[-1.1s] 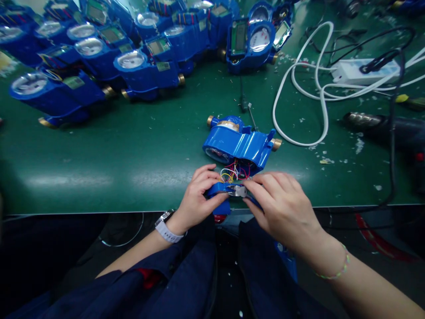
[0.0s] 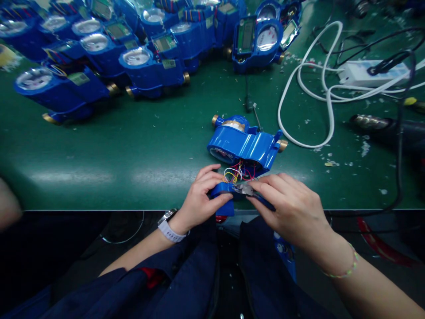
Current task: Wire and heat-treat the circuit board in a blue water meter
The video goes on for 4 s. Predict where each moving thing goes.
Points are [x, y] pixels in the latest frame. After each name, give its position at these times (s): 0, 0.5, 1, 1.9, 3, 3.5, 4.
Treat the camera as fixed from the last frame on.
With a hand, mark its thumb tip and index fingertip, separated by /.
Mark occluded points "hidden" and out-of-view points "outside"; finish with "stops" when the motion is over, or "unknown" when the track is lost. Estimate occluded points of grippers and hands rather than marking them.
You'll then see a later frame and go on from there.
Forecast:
blue-handled cutting pliers: [254, 193] [248, 193] [246, 194] [244, 195] [249, 193] [248, 192] [252, 190]

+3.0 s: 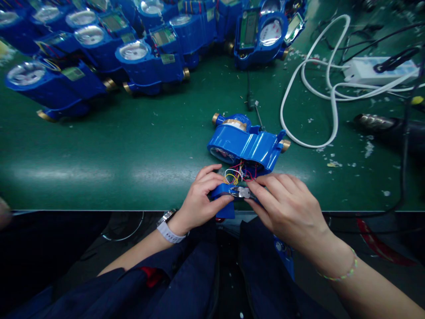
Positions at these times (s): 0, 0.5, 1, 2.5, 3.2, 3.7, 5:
blue-handled cutting pliers: [250, 195] [249, 194] [253, 192] [255, 195] [268, 199] [318, 175] [320, 166]
left hand: [233, 197]/[232, 188] [232, 197]/[232, 188] [233, 196]/[232, 189] [234, 197]/[233, 190] [237, 197]/[230, 188] [225, 181]/[223, 179] [229, 173]/[232, 183]
right hand: [250, 195]/[248, 185] [248, 193]/[248, 186] [251, 192]/[252, 187] [249, 195]/[250, 190] [264, 202]/[263, 190] [315, 172]/[317, 168] [240, 199]/[238, 185]

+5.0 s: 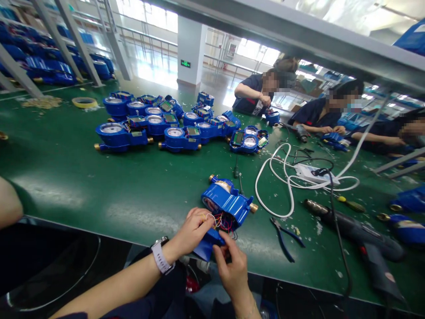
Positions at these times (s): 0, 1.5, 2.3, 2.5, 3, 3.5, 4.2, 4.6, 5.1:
blue water meter body: [227, 202] [230, 205] [208, 180] [201, 177] [196, 177] stops
LCD circuit board in blue case: [212, 237] [213, 235] [206, 213] [202, 210] stops
left hand: [213, 219]/[214, 229] [216, 209]/[233, 195] [198, 190]/[206, 168] [190, 190]/[197, 166] [191, 206]/[193, 200] [200, 197]/[190, 210] [196, 196]/[187, 204] [193, 203]/[190, 205] [194, 200]/[196, 201]
right hand: [218, 246]/[218, 233] [221, 243]/[220, 232] [213, 216]/[215, 207] [209, 212]/[219, 199] stops

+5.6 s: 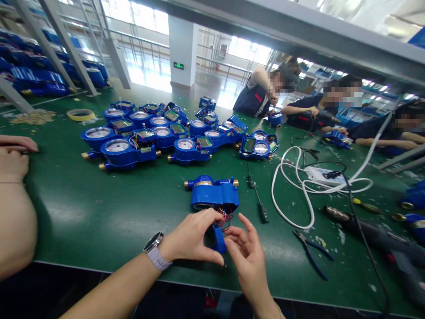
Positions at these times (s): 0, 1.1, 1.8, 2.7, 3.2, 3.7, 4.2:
LCD circuit board in blue case: [219, 238] [209, 235] [222, 235] stops
left hand: [225, 263]/[225, 222] [212, 233]/[207, 215] [226, 250]/[221, 216] [218, 229]/[219, 218] [217, 233]/[219, 221] [218, 232]/[218, 224] [215, 238]/[222, 223]
right hand: [228, 238]/[238, 216] [220, 246]/[225, 225] [224, 250]/[230, 219] [225, 249]/[233, 220] stops

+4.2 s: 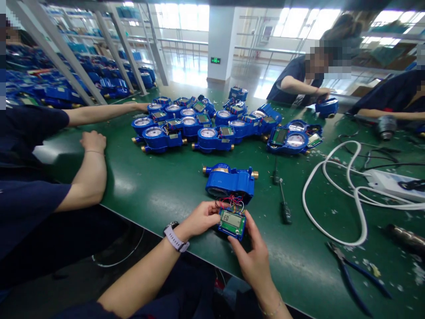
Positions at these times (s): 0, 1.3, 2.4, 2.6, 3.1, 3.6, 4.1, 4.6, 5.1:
LCD circuit board in blue case: [232, 222] [230, 219] [232, 232] [233, 233] [236, 247] stops
left hand: [223, 222]/[233, 210] [228, 212]/[229, 202] [222, 226]/[222, 226] [224, 227]/[224, 226] [229, 224]/[222, 231] [234, 228]/[225, 231] [232, 225]/[226, 228] [228, 233]/[222, 233] [231, 235]/[227, 231]
right hand: [232, 235]/[245, 213] [235, 229]/[241, 209] [241, 241]/[244, 226] [241, 242]/[245, 226] [249, 238]/[250, 226] [251, 238]/[251, 230] [253, 238]/[252, 230] [251, 238]/[247, 230] [253, 241]/[251, 228]

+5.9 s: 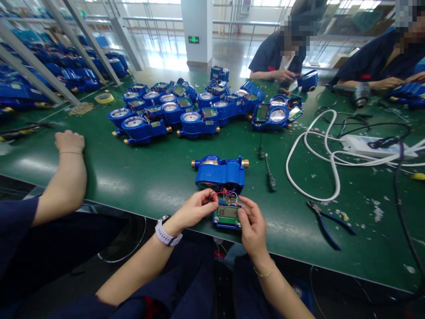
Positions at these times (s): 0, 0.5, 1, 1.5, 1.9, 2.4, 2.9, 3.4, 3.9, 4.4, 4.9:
LCD circuit board in blue case: [228, 216] [229, 216] [227, 215] [228, 215] [228, 215] [224, 212] [221, 205] [219, 202] stops
blue-handled cutting pliers: [327, 221] [327, 221] [327, 221] [327, 221] [327, 221] [323, 219] [351, 219] [263, 219] [231, 208] [230, 206] [235, 208]
left hand: [222, 204]/[216, 203] [221, 209]/[217, 201] [218, 207]/[215, 204] [218, 206]/[214, 204] [217, 205]/[216, 202] [215, 201]/[214, 200] [210, 203]/[212, 205] [207, 200]/[207, 202] [208, 201]/[207, 201] stops
right hand: [240, 208]/[238, 199] [240, 208]/[239, 198] [240, 207]/[238, 198] [240, 208]/[238, 199] [240, 211]/[239, 198] [319, 220]/[328, 211] [349, 216]/[350, 208] [262, 226]/[257, 210] [231, 207]/[233, 204] [229, 204]/[233, 202] [234, 209]/[234, 202]

